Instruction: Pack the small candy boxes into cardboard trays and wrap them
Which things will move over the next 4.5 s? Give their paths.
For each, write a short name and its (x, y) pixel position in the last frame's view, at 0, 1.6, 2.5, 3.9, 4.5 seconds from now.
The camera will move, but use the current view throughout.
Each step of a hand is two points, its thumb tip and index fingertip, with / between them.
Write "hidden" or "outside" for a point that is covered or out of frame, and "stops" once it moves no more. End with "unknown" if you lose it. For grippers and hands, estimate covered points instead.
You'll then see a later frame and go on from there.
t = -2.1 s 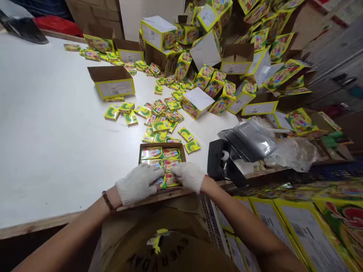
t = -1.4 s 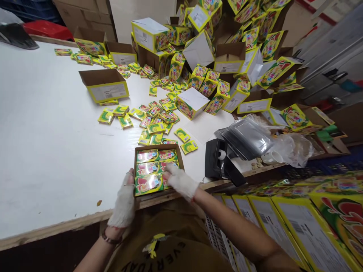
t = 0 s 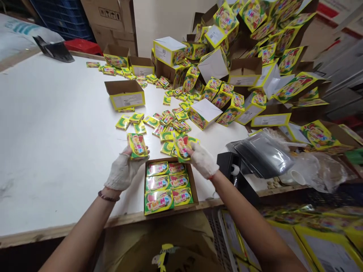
small yellow-green candy box: (137, 145) (155, 184) hidden hidden hidden
small yellow-green candy box: hidden hidden (176, 149) (168, 162) (153, 166)
left hand: (136, 147)/(142, 143) (155, 194)/(160, 183) (160, 179)/(160, 178) (153, 185)/(155, 185) (145, 174)/(142, 160)

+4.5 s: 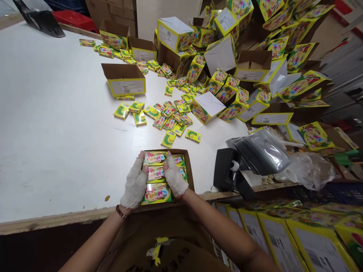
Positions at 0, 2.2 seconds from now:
left hand: (146, 166)/(142, 152) (161, 178)/(165, 168)
right hand: (163, 162)/(165, 151) (183, 197)/(178, 196)

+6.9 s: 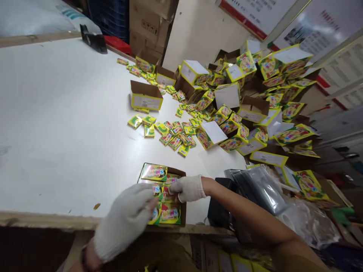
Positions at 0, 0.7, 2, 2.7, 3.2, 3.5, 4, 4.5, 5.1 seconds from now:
small yellow-green candy box: hidden hidden (182, 143) (182, 143) (182, 143) (178, 143) (186, 167) (173, 191) (176, 192)
small yellow-green candy box: hidden (170, 138) (170, 138) (170, 138) (170, 138) (170, 138) (170, 138) (170, 138) (168, 145)
left hand: (153, 200)/(150, 209) (175, 209)/(172, 199) (183, 196)/(180, 187) (165, 199)/(166, 189) (177, 231)/(175, 225) (177, 234)/(173, 225) (163, 198)/(168, 184) (165, 198)/(168, 189) (170, 207)/(170, 198)

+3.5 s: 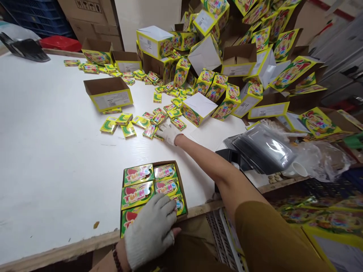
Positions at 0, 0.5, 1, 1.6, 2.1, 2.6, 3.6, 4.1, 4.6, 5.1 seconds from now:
small yellow-green candy box: (161, 133) (171, 158) (165, 187) (168, 187) (168, 187) hidden hidden hidden hidden hidden
small yellow-green candy box: (150, 131) (150, 131) (150, 131) (149, 140) (163, 170) stops
small yellow-green candy box: (178, 124) (178, 124) (178, 124) (178, 124) (178, 124) (178, 124) (168, 202) (165, 207) (168, 212) (165, 210)
left hand: (180, 228)/(174, 220) (153, 200)/(155, 183) (156, 199)/(159, 187) (166, 204)/(165, 195) (163, 202)/(164, 197) (170, 186)/(173, 178) (169, 190)/(173, 188) (127, 149)/(125, 145) (136, 134)/(127, 131) unknown
right hand: (165, 135)/(158, 133) (173, 167)/(169, 154) (171, 187)/(168, 185) (153, 143)/(149, 136) (165, 176)/(159, 165) (176, 151)/(170, 140) (175, 197)/(167, 187) (178, 210)/(172, 208) (175, 224)/(167, 217) (163, 230)/(155, 200)

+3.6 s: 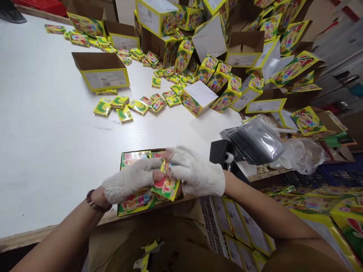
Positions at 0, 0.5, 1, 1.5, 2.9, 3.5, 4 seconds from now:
small yellow-green candy box: (166, 185) (163, 190) (165, 195) stops
small yellow-green candy box: (103, 108) (103, 108) (103, 108) (103, 108) (120, 112) (134, 159) hidden
left hand: (169, 173)/(172, 173) (124, 133)/(121, 129) (133, 119)/(123, 116) unknown
right hand: (173, 181)/(166, 172) (175, 194)/(169, 191) (170, 206)/(164, 200) (159, 212)/(152, 184) (161, 171)/(156, 148) (159, 149)/(154, 150) (163, 149)/(159, 139)

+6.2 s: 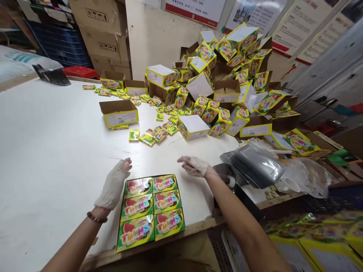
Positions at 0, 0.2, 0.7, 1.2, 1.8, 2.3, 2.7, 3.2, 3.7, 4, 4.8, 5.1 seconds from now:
clear plastic lid: (153, 165) (145, 199) (153, 207) (158, 209) (160, 207) stops
strip of clear tape: hidden hidden hidden hidden hidden hidden (243, 214) (229, 225) (186, 189) (188, 194) (187, 191) (185, 189)
left hand: (128, 160)/(131, 159) (127, 158)/(133, 163) (142, 174)/(136, 184) (164, 186)/(167, 181) (189, 207)/(186, 182) (188, 202)/(185, 180) (189, 200)/(186, 179) (189, 204)/(186, 179) (189, 204)/(184, 183) (186, 200)/(183, 185) (178, 187)/(182, 182) (179, 183)/(184, 180)
right hand: (181, 157)/(178, 164) (152, 169)/(155, 172) (164, 169)/(171, 171) (173, 167)/(173, 172) (187, 221)/(181, 209) (240, 198)/(236, 202) (243, 217)/(240, 224) (229, 235)/(238, 242) (187, 194)/(193, 194) (188, 201)/(188, 203) (191, 192)/(190, 196) (188, 194)/(186, 197)

